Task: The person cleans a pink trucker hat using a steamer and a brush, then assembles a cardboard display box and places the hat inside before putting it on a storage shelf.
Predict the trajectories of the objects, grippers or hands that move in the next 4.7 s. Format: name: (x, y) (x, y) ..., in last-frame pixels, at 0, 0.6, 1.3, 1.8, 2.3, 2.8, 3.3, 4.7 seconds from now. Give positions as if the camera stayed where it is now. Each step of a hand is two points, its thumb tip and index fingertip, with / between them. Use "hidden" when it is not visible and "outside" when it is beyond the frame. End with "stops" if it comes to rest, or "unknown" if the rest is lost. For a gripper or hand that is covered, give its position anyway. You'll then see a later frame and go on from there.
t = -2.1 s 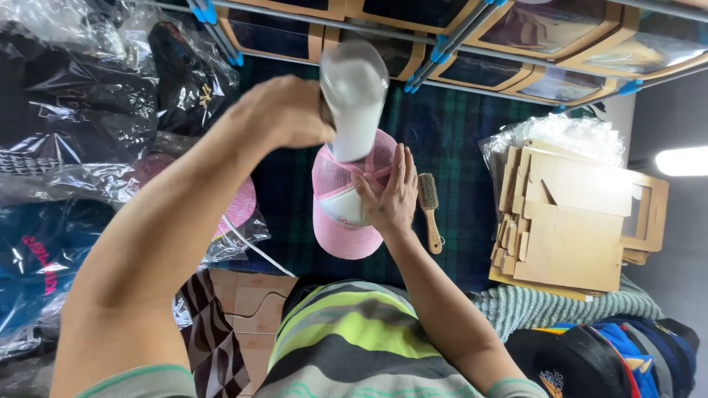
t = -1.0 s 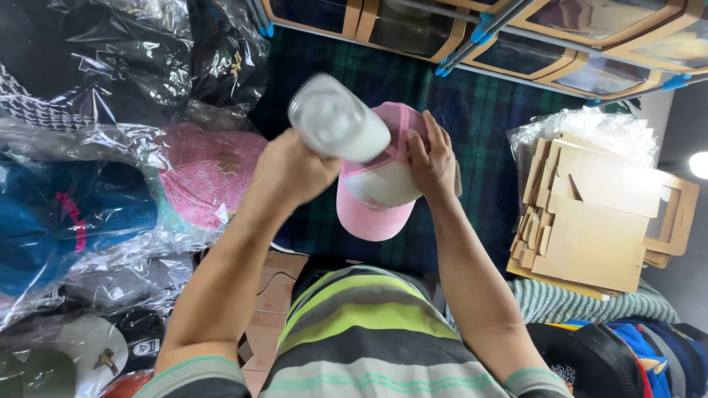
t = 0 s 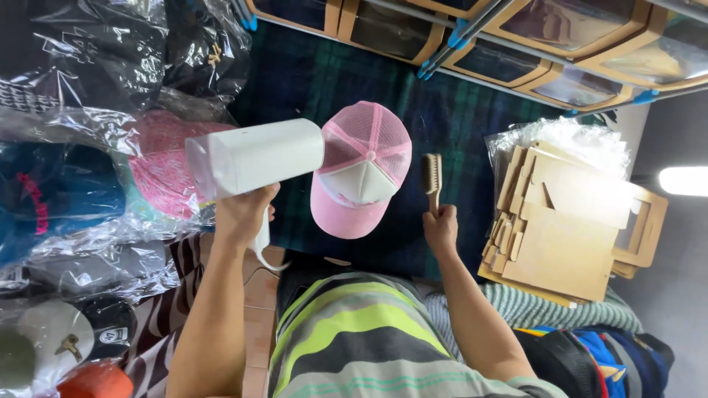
white handheld steamer: (257, 160) (285, 126) (251, 103) (394, 77) (469, 103) (466, 43) (410, 73) (443, 132)
wooden brush: (433, 182) (449, 141) (409, 105) (445, 130) (438, 181) (418, 150) (429, 122) (432, 189)
left hand: (278, 178)/(271, 192) (302, 149)/(299, 150) (272, 142)/(261, 140) (362, 113)/(342, 87) (441, 113)/(439, 96) (423, 62)/(422, 43) (381, 118)/(357, 74) (395, 136)/(396, 112)
right hand: (429, 215)/(439, 212) (416, 173)/(426, 172) (416, 144)/(420, 120) (442, 163)/(443, 148) (441, 213)/(441, 199) (425, 197)/(426, 172) (429, 153)/(426, 141) (424, 211)/(432, 199)

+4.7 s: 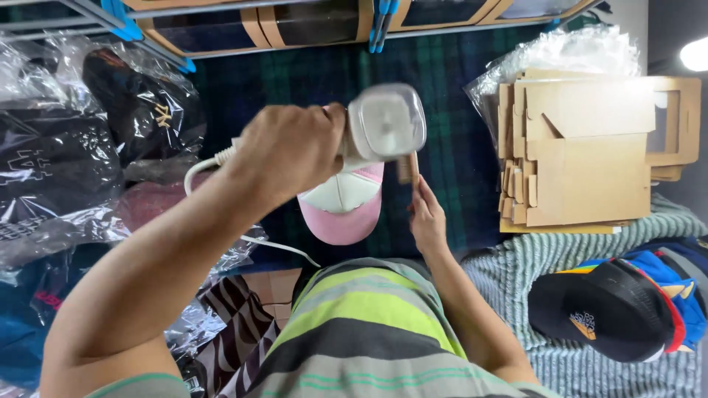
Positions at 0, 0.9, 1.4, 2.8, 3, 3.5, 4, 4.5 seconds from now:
white handheld steamer: (382, 127) (470, 128) (372, 98) (343, 103) (399, 75) (236, 62) (325, 97) (308, 117)
wooden brush: (410, 171) (443, 199) (400, 155) (402, 128) (406, 144) (337, 128) (395, 119) (402, 129)
left hand: (333, 150)/(327, 125) (443, 114)/(439, 132) (356, 153)/(312, 124) (313, 150)/(295, 125) (361, 103)/(357, 95) (232, 114)/(206, 109) (302, 144)/(282, 125) (283, 161)/(262, 129)
right hand: (415, 192)/(419, 177) (446, 224)/(450, 213) (408, 185)/(412, 165) (404, 132)/(403, 124) (417, 155)/(417, 149) (376, 146)/(361, 135) (396, 125)/(398, 115) (420, 153)/(422, 142)

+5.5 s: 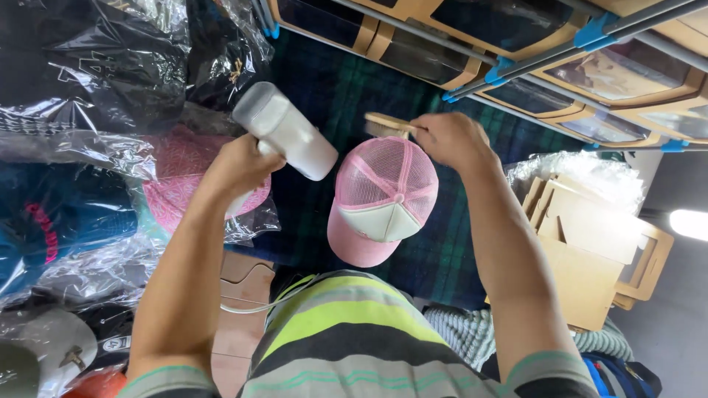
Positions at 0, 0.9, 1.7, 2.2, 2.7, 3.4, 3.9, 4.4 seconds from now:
white handheld steamer: (285, 133) (379, 133) (302, 183) (277, 183) (337, 172) (319, 240) (340, 241) (263, 139)
wooden brush: (393, 125) (453, 158) (456, 153) (393, 196) (435, 141) (453, 153) (452, 156) (451, 195)
left hand: (285, 159)/(266, 154) (360, 175)/(342, 159) (295, 218)/(292, 214) (278, 211)/(270, 215) (325, 209)/(306, 215) (316, 266)/(300, 271) (321, 278)/(316, 270) (282, 175)/(273, 182)
right hand: (419, 132)/(412, 129) (458, 192)/(460, 182) (458, 190)/(460, 180) (422, 228)/(415, 211) (448, 171)/(450, 162) (450, 190)/(458, 179) (446, 194)/(455, 183) (442, 215)/(442, 215)

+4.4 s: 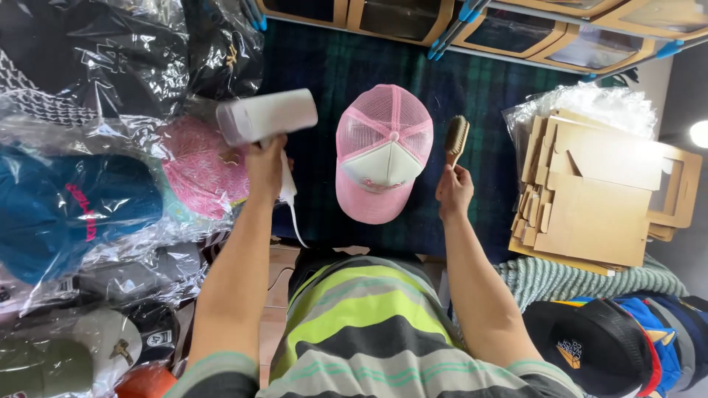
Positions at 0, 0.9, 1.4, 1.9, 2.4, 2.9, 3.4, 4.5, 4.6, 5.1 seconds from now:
pink and white trucker hat: (383, 154) (383, 153) (389, 145) (391, 83) (403, 73) stops
white handheld steamer: (268, 118) (281, 92) stops
cardboard display box with window: hidden hidden hidden hidden hidden hidden (604, 199) (673, 235) (643, 252) (409, 199)
left hand: (287, 135)/(279, 146) (335, 140)/(332, 123) (343, 114)/(345, 107) (348, 46)/(350, 47) (351, 91)/(333, 74) (546, 207)/(543, 198) (593, 190)/(596, 164) (612, 176)/(677, 132) (578, 190)/(650, 132) (320, 203)/(355, 154)
right hand: (450, 164)/(450, 165) (434, 144)/(432, 125) (429, 110)/(436, 106) (441, 46)/(432, 53) (449, 122)/(462, 118) (628, 218)/(629, 218) (622, 183)/(644, 188) (644, 299)/(677, 281) (639, 294)/(650, 274) (484, 181)/(483, 176)

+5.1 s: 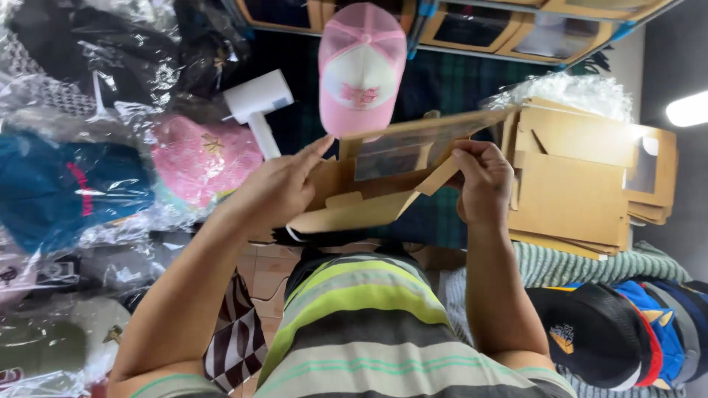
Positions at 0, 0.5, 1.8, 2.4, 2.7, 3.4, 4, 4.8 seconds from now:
cardboard display box with window: (387, 175) (418, 153) (430, 145) (377, 178) (326, 161) (352, 160) (377, 159) (397, 151)
left hand: (305, 186)/(329, 139) (318, 183)/(344, 161) (311, 179)/(317, 176) (295, 220)/(286, 213) (313, 196)/(310, 193) (407, 196)/(413, 198) (426, 186)/(444, 173) (346, 161)/(327, 119)
right hand: (457, 149)/(456, 145) (447, 125)/(451, 131) (479, 160)/(501, 137) (433, 193)/(438, 172) (418, 192)/(429, 173) (417, 206)/(409, 200) (463, 159)/(463, 146) (443, 147)/(441, 139)

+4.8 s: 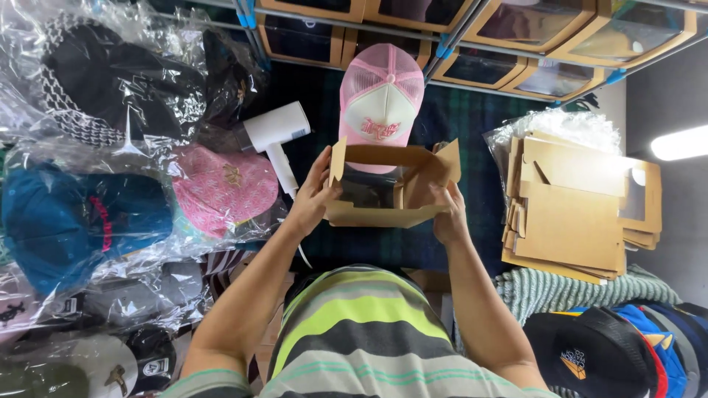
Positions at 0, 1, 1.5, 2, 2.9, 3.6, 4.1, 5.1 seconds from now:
cardboard display box with window: (392, 184) (383, 183) (384, 181) (387, 181) (376, 173) (379, 175) (379, 174) (387, 178)
left hand: (344, 187)/(330, 145) (315, 178)/(329, 160) (337, 175)/(330, 168) (357, 177)/(348, 155) (354, 148)/(376, 113) (380, 180)/(382, 176) (393, 177)/(393, 170) (359, 177)/(360, 159)
right hand: (435, 185)/(434, 177) (444, 178)/(437, 173) (428, 185)/(437, 180) (426, 185)/(433, 158) (411, 181)/(407, 172) (410, 174)/(407, 165) (412, 170)/(410, 165) (411, 177)/(413, 163)

